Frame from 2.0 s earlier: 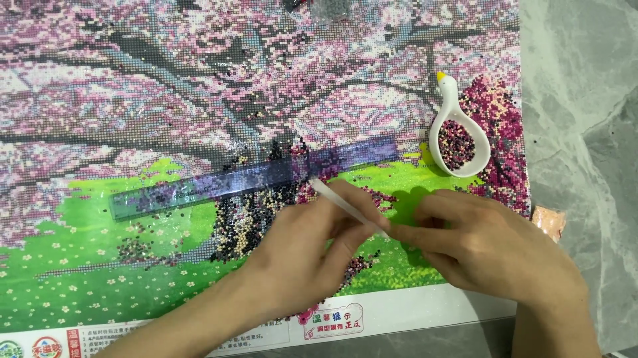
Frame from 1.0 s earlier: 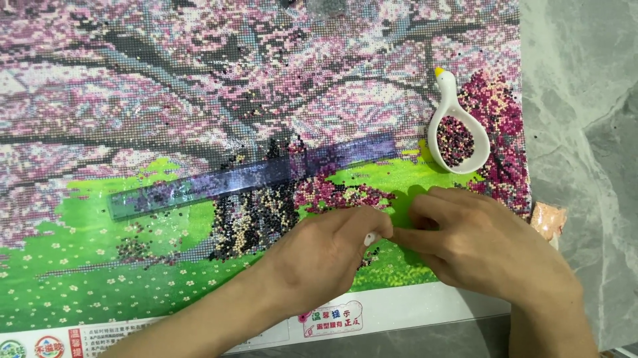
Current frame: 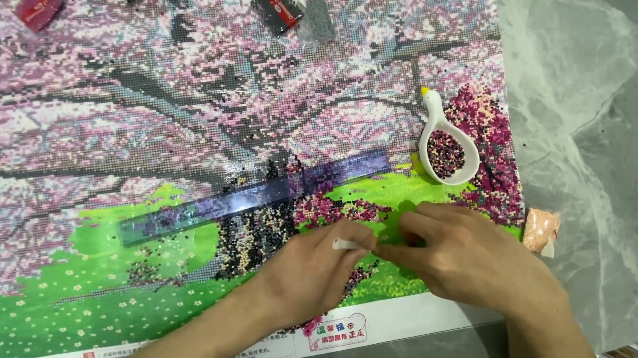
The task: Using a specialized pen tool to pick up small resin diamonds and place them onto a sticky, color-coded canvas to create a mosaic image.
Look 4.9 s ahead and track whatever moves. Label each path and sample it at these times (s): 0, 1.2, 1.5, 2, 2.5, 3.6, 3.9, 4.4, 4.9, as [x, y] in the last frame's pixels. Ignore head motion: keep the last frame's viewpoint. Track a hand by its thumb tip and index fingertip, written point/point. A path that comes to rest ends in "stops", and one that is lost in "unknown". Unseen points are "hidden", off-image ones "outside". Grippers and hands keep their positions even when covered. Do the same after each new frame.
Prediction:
translucent white diamond painting pen: [351, 246] [331, 219] [323, 215] [281, 219] [265, 246] [264, 228] [271, 227] [269, 228] [252, 215]
left hand: [360, 254]/[366, 242] [352, 238]/[359, 228] [350, 238]/[349, 222] [327, 239]/[323, 223] [316, 254]/[303, 240] [302, 232]/[295, 221] [307, 235]/[299, 226] [307, 232]/[300, 226] [289, 221]/[278, 212]
right hand: [402, 250]/[375, 244] [404, 255]/[382, 247] [400, 257]/[374, 247] [405, 247]/[381, 215] [391, 250]/[374, 239] [384, 227]/[364, 210] [379, 248]/[360, 231] [383, 242]/[356, 234] [383, 235]/[360, 217]

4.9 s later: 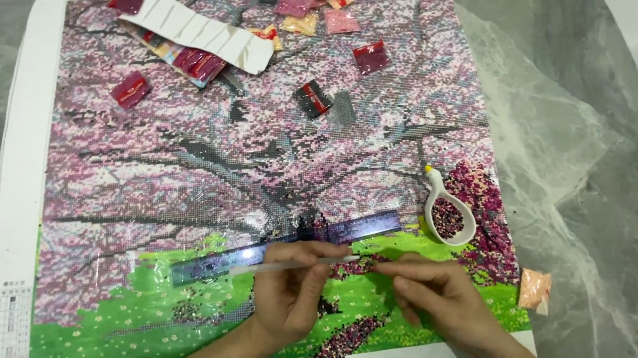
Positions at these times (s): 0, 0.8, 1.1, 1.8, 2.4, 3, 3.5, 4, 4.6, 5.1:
translucent white diamond painting pen: [295, 264] [316, 327] [337, 347] [354, 345] [364, 323] [364, 322] [369, 321] [369, 321] [349, 308] [353, 342]
left hand: [323, 269]/[315, 262] [351, 333]/[344, 328] [371, 355]/[364, 352] outside/[373, 346] [384, 345]/[379, 326] [385, 343]/[378, 323] [386, 341]/[380, 323] [387, 341]/[380, 322] [369, 329]/[361, 311] [385, 332]/[390, 324]
right hand: [396, 284]/[376, 267] [417, 326]/[408, 326] outside/[428, 352] outside outside outside outside outside [448, 357]/[422, 347] [475, 267]/[384, 252]

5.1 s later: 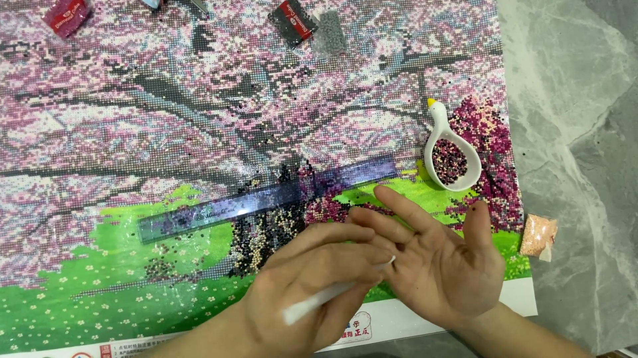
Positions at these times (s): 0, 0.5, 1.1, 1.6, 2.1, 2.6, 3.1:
translucent white diamond painting pen: [337, 290] [347, 293] [345, 305] [354, 286] [349, 254] [392, 316] hidden
left hand: [375, 279]/[381, 270] [382, 280]/[392, 264] [380, 282]/[394, 269] [381, 282]/[389, 269] [380, 278]/[364, 262] [424, 331]/[428, 320] [219, 322]/[249, 321]
right hand: [482, 206]/[377, 194] [492, 221]/[374, 202] [498, 232]/[373, 206] [500, 244]/[375, 216] [515, 254]/[379, 215] [497, 221]/[386, 209] [521, 218]/[407, 212]

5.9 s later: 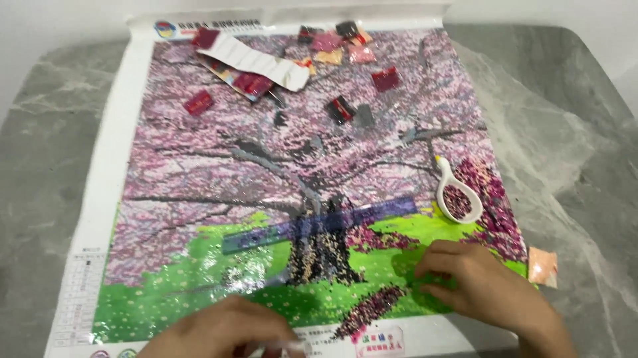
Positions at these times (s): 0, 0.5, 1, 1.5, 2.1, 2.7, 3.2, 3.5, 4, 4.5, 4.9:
translucent white diamond painting pen: [274, 350] [266, 302] [275, 300] [280, 299] [285, 302] [310, 275] [359, 286] [398, 277] [357, 299] [345, 277] [344, 282]
left hand: outside [287, 329]/[292, 324] [292, 329]/[299, 320] [297, 327]/[304, 320] [298, 331]/[307, 321] [327, 273]/[364, 292] [373, 286]/[375, 289] [385, 288]/[389, 298] [378, 301]/[382, 301] [339, 286]/[356, 289] [356, 277]/[357, 293]
right hand: [423, 291]/[416, 285] [466, 277]/[443, 262] [451, 291]/[440, 267] [403, 302]/[394, 285] [382, 301]/[381, 294] [420, 303]/[435, 296] [419, 306]/[438, 288] [416, 305]/[437, 287] [413, 300]/[428, 285] [426, 306]/[402, 263] [427, 308]/[403, 268]

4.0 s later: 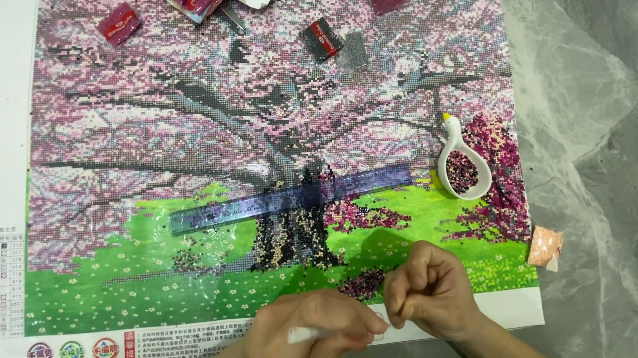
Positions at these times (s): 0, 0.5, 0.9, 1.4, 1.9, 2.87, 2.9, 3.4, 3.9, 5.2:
translucent white diamond painting pen: [329, 332] [311, 320] [311, 316] [311, 293] [316, 269] [317, 154] [318, 155] [324, 162] [330, 160] [350, 194]
left hand: [357, 335]/[362, 338] [301, 339]/[327, 337] [328, 309]/[329, 330] [329, 292]/[317, 298] [328, 273]/[314, 267] [335, 162]/[327, 151] [339, 166]/[329, 153] [344, 185]/[344, 161] [345, 187]/[349, 168] [357, 215]/[357, 209]
right hand: [400, 310]/[420, 286] [416, 321]/[391, 262] [417, 322]/[391, 267] [417, 326]/[392, 271] [417, 327]/[388, 272] [397, 145]/[400, 115] [397, 146]/[400, 116] [379, 160]/[378, 145] [372, 168]/[372, 149] [369, 168]/[369, 148]

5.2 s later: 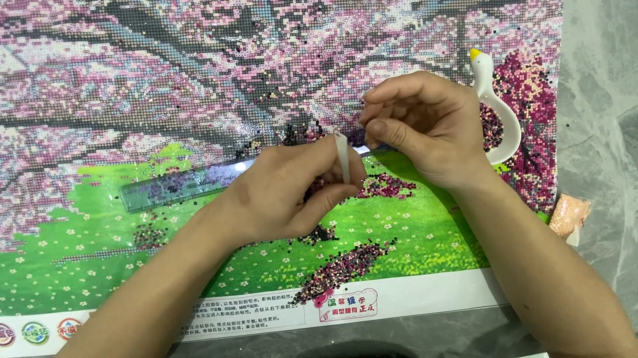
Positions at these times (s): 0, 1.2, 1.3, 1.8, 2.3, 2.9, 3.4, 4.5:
translucent white diamond painting pen: [344, 162] [344, 161] [344, 161] [350, 173] [351, 173] [284, 112] [268, 106] [262, 97]
left hand: [352, 189]/[352, 181] [355, 192]/[352, 184] [355, 194]/[353, 184] [354, 199]/[349, 193] [353, 197]/[345, 193] [330, 144]/[323, 134] [313, 124]/[304, 116] [307, 109]/[303, 104]
right hand: [370, 126]/[370, 99] [368, 129]/[369, 100] [368, 129]/[369, 100] [368, 129]/[369, 100] [368, 129]/[367, 100] [361, 144]/[359, 106] [356, 152]/[354, 113] [375, 125]/[380, 103]

